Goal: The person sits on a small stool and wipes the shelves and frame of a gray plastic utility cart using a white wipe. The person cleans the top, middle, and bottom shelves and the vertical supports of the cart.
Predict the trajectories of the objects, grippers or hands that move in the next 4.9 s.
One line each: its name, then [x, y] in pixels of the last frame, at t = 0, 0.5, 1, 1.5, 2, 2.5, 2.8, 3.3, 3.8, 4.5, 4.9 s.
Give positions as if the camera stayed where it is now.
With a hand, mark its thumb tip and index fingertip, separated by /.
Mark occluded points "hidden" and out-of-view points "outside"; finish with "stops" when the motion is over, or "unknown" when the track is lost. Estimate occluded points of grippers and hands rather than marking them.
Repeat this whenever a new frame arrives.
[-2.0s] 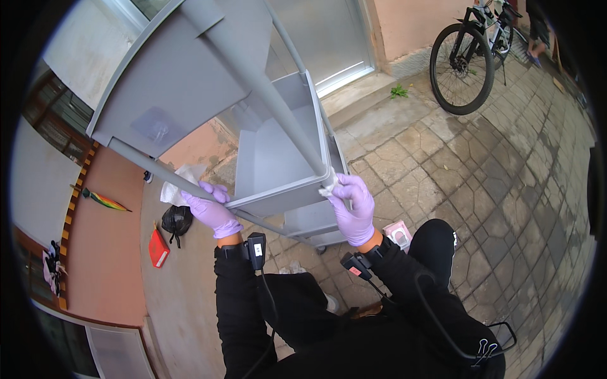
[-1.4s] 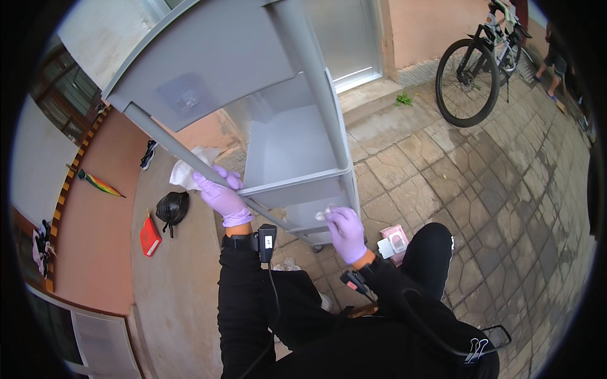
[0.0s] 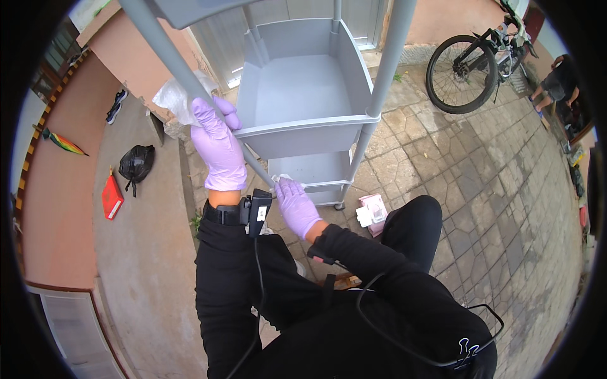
gray plastic utility cart: [302, 104] [294, 106] [303, 103] [318, 100] [327, 104] [338, 101] [333, 101] [343, 100] [349, 101] [343, 103] [344, 98]
small crumpled white wipe: [282, 179] [319, 180] [306, 184] [293, 187] [279, 184] [312, 183] [296, 178] [292, 175] [289, 172] [350, 175] [301, 184]
large white wipe: [180, 98] [202, 93] [204, 93] [212, 92] [214, 89] [223, 86] [220, 88] [225, 90] [231, 87] [226, 87] [223, 84]
left hand: [196, 100]/[228, 107] [218, 95]/[252, 110] [224, 97]/[257, 108] [230, 98]/[256, 101] [232, 93]/[261, 105] [241, 91]/[265, 101] [240, 92]/[262, 103] [240, 96]/[266, 106] [245, 94]/[265, 107] [246, 94]/[264, 106] [240, 94]/[262, 105]
right hand: [289, 201]/[279, 181] [325, 191]/[319, 179] [292, 182]/[289, 179] [296, 190]/[296, 188] [283, 204]/[281, 193] [318, 193]/[313, 184] [300, 187]/[298, 184] [287, 179]/[287, 181] [293, 177]/[291, 174] [349, 180]/[351, 178] [307, 193]/[307, 189]

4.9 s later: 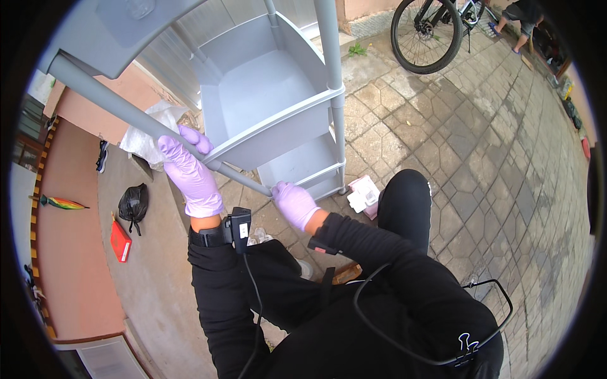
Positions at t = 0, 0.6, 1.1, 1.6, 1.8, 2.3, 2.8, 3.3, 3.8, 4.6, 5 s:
gray plastic utility cart: [264, 102] [266, 101] [239, 111] [243, 111] [244, 112] [246, 114] [248, 112] [245, 109] [238, 110] [266, 126] [261, 119]
small crumpled white wipe: [274, 189] [345, 169] [310, 182] [310, 179] [311, 184] [313, 197] [333, 165] [303, 188] [313, 177] [313, 164] [285, 208]
large white wipe: [147, 135] [151, 134] [129, 128] [129, 128] [128, 128] [128, 129] [130, 130] [127, 129] [127, 130] [177, 204] [174, 212]
left hand: [159, 141]/[191, 138] [153, 139]/[185, 143] [119, 139]/[151, 141] [121, 138]/[154, 141] unknown
right hand: [282, 196]/[281, 192] [347, 163]/[346, 158] [309, 184]/[304, 179] [311, 186]/[303, 179] [313, 193]/[308, 182] [316, 201]/[316, 195] [327, 176]/[323, 169] [307, 184]/[301, 174] [316, 186]/[311, 179] [318, 166]/[317, 164] [292, 210]/[296, 208]

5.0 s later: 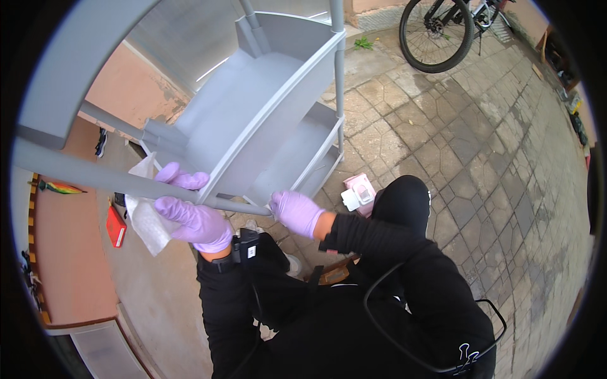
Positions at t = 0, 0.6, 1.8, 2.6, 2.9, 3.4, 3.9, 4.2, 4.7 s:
gray plastic utility cart: [237, 118] [249, 112] [230, 130] [235, 99] [214, 108] [200, 118] [195, 130] [194, 136] [186, 147]
small crumpled white wipe: [271, 206] [325, 137] [277, 199] [335, 111] [330, 139] [280, 206] [279, 200] [279, 202] [282, 216]
large white wipe: [147, 216] [147, 219] [151, 218] [127, 195] [90, 167] [83, 168] [75, 211] [164, 194] [176, 181]
left hand: [154, 205]/[172, 163] [153, 214]/[172, 171] [155, 208]/[178, 166] [132, 190]/[140, 164] [93, 164]/[110, 150] [83, 154]/[95, 154] [81, 195]/[85, 180] [157, 190]/[159, 159] [185, 164]/[189, 149]
right hand: [279, 208]/[283, 206] [328, 150]/[330, 141] [288, 206]/[281, 201] [336, 116]/[338, 105] [327, 150]/[330, 137] [282, 210]/[286, 202] [282, 208]/[284, 199] [288, 198]/[283, 192] [287, 217]/[285, 214]

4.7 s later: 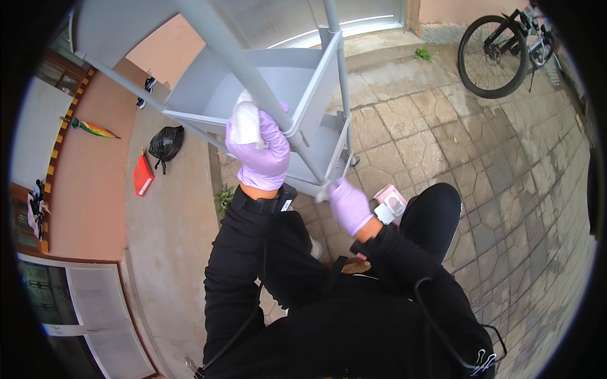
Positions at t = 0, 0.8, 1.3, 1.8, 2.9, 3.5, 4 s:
gray plastic utility cart: [266, 95] [241, 98] [261, 89] [276, 85] [280, 83] [282, 80] [268, 85]
small crumpled white wipe: [323, 193] [315, 188] [326, 168] [323, 172] [348, 122] [351, 114] [331, 116]
large white wipe: [246, 123] [263, 121] [243, 138] [236, 153] [233, 153] [234, 151] [240, 152]
left hand: [262, 109]/[266, 98] [271, 113]/[267, 97] [262, 120]/[270, 115] [252, 138]/[273, 136] [260, 133]/[276, 140] [254, 136]/[276, 136] [257, 139]/[271, 131]
right hand: [329, 196]/[327, 193] [323, 195]/[321, 190] [329, 182]/[323, 172] [327, 176]/[326, 172] [343, 122]/[350, 117] [351, 119]/[349, 116] [337, 127]/[338, 123]

